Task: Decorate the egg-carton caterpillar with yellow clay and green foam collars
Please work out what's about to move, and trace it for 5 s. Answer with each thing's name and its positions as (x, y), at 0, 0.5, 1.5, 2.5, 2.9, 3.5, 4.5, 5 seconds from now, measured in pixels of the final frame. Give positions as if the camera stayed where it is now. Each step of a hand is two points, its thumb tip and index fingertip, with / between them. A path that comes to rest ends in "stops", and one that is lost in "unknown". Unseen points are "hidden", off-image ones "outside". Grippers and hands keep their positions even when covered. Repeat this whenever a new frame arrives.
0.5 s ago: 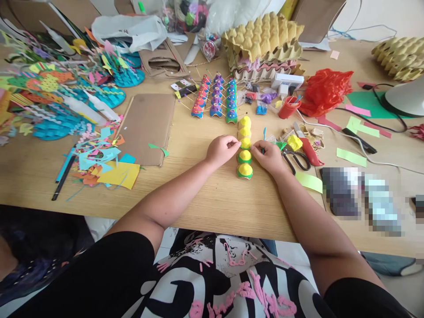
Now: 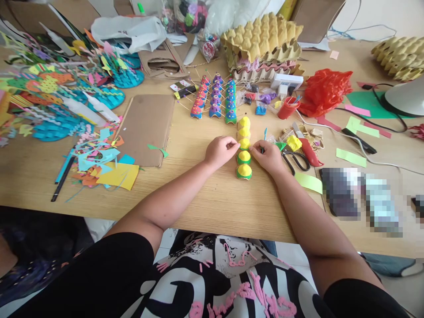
left hand: (238, 145)/(236, 148) (237, 145)/(235, 148) (236, 143)/(236, 146) (229, 141)/(232, 143) (232, 147)/(234, 147) (239, 140)/(240, 142) (237, 145)/(234, 150) (238, 141)/(239, 142)
right hand: (250, 148)/(253, 153) (250, 147)/(252, 152) (251, 145)/(254, 152) (259, 147)/(254, 146) (252, 150)/(250, 152) (252, 144)/(252, 144) (248, 147)/(253, 150) (249, 146)/(253, 149)

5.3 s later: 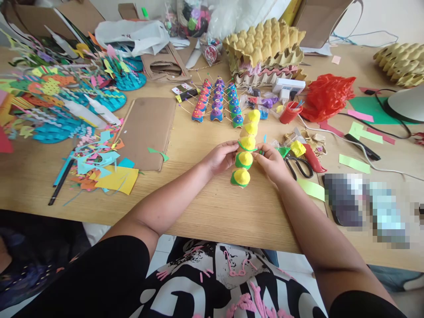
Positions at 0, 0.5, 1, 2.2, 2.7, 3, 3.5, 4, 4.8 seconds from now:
yellow and green egg-carton caterpillar: (247, 148) (240, 138) (242, 140) (241, 138) (243, 141) stops
thin blue sculpting tool: (265, 139) (265, 146) (265, 151) (270, 130) (268, 127) (261, 131) (257, 137) stops
left hand: (241, 143)/(243, 146) (235, 135)/(239, 137) (237, 137)/(238, 139) (233, 136)/(237, 136) (237, 135)/(238, 138) stops
right hand: (251, 155)/(252, 151) (269, 136)/(258, 143) (257, 150)/(256, 155) (272, 121)/(277, 125) (261, 124)/(268, 127) (252, 136)/(257, 135) (247, 142)/(249, 143) (248, 144)/(249, 145) (247, 143)/(252, 146)

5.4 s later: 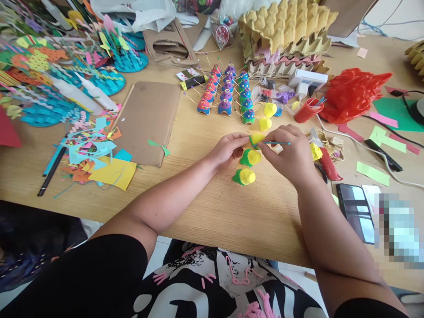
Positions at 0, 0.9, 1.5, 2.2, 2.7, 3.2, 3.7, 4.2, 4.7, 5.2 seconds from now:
left hand: (254, 136)/(250, 141) (255, 140)/(252, 143) (257, 139)/(253, 144) (255, 142)/(254, 144) (256, 143)/(255, 146) (256, 143)/(255, 146) (256, 144)/(254, 145) (257, 144)/(254, 146) stops
right hand: (260, 143)/(263, 146) (261, 145)/(265, 149) (260, 145)/(265, 149) (261, 144)/(266, 148) (262, 143)/(268, 148) (262, 143)/(269, 148) (264, 142)/(269, 147) stops

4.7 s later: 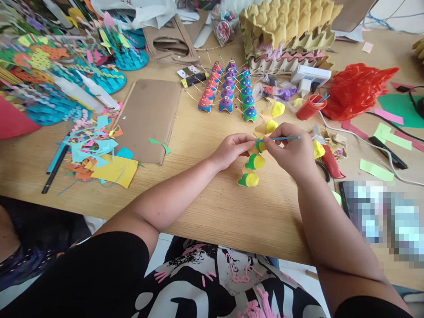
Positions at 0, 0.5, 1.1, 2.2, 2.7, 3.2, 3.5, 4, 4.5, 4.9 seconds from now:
yellow and green egg-carton caterpillar: (261, 145) (262, 145) (263, 145) (264, 146) (261, 138) (255, 130) stops
thin blue sculpting tool: (282, 138) (283, 138) (286, 136) (287, 136) (293, 135) (283, 143) stops
left hand: (260, 143)/(257, 144) (260, 144)/(257, 145) (261, 143)/(258, 145) (263, 146)/(259, 147) (254, 134)/(254, 136) (248, 130)/(253, 131) (245, 131)/(252, 130) (245, 130)/(253, 130) (246, 129)/(252, 131) (246, 130)/(254, 133)
right hand: (266, 139)/(272, 143) (267, 139)/(274, 142) (267, 138)/(275, 142) (266, 137)/(276, 142) (268, 134)/(279, 138) (266, 136)/(269, 143) (262, 139)/(265, 145) (261, 139)/(263, 143) (262, 138)/(264, 143) (266, 137)/(267, 145)

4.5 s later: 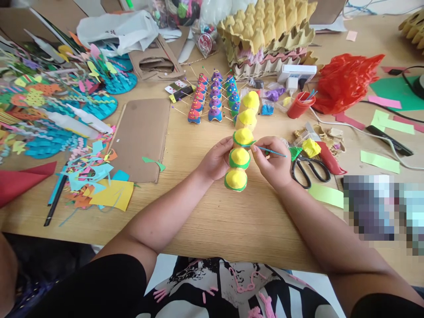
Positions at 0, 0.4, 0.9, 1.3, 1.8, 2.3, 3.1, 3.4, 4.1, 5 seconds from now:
thin blue sculpting tool: (269, 150) (269, 149) (269, 150) (270, 150) (270, 149) (270, 148) (272, 146) (272, 145) (272, 144) (274, 142)
left hand: (235, 138)/(241, 139) (235, 138)/(243, 141) (234, 138)/(244, 140) (235, 137)/(245, 138) (232, 137)/(244, 144) (232, 137)/(242, 144) (235, 138)/(241, 147) (236, 136)/(239, 149) (235, 138)/(232, 150) (236, 139)/(236, 151)
right hand: (251, 146)/(254, 150) (253, 146)/(258, 152) (252, 144)/(257, 151) (252, 145)/(256, 151) (252, 144)/(257, 149) (254, 143)/(258, 149) (256, 142)/(259, 147) (257, 141)/(259, 146) stops

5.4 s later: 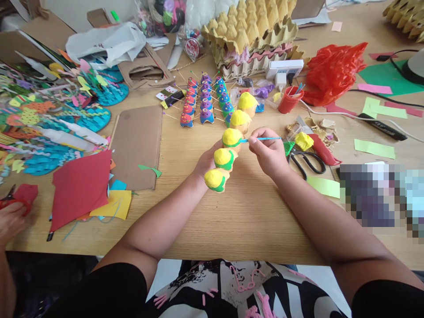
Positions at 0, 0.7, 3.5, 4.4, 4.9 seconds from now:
yellow and green egg-carton caterpillar: (232, 140) (233, 142) (235, 143) (239, 141) (244, 141)
thin blue sculpting tool: (262, 139) (263, 137) (258, 134) (266, 147) (264, 152)
left hand: (225, 137)/(227, 148) (226, 140)/(229, 151) (228, 137)/(235, 145) (233, 140)/(237, 141) (235, 141)/(239, 139)
right hand: (248, 138)/(252, 140) (248, 136)/(251, 140) (257, 130)/(264, 138) (250, 149)/(248, 152) (246, 153)/(246, 151)

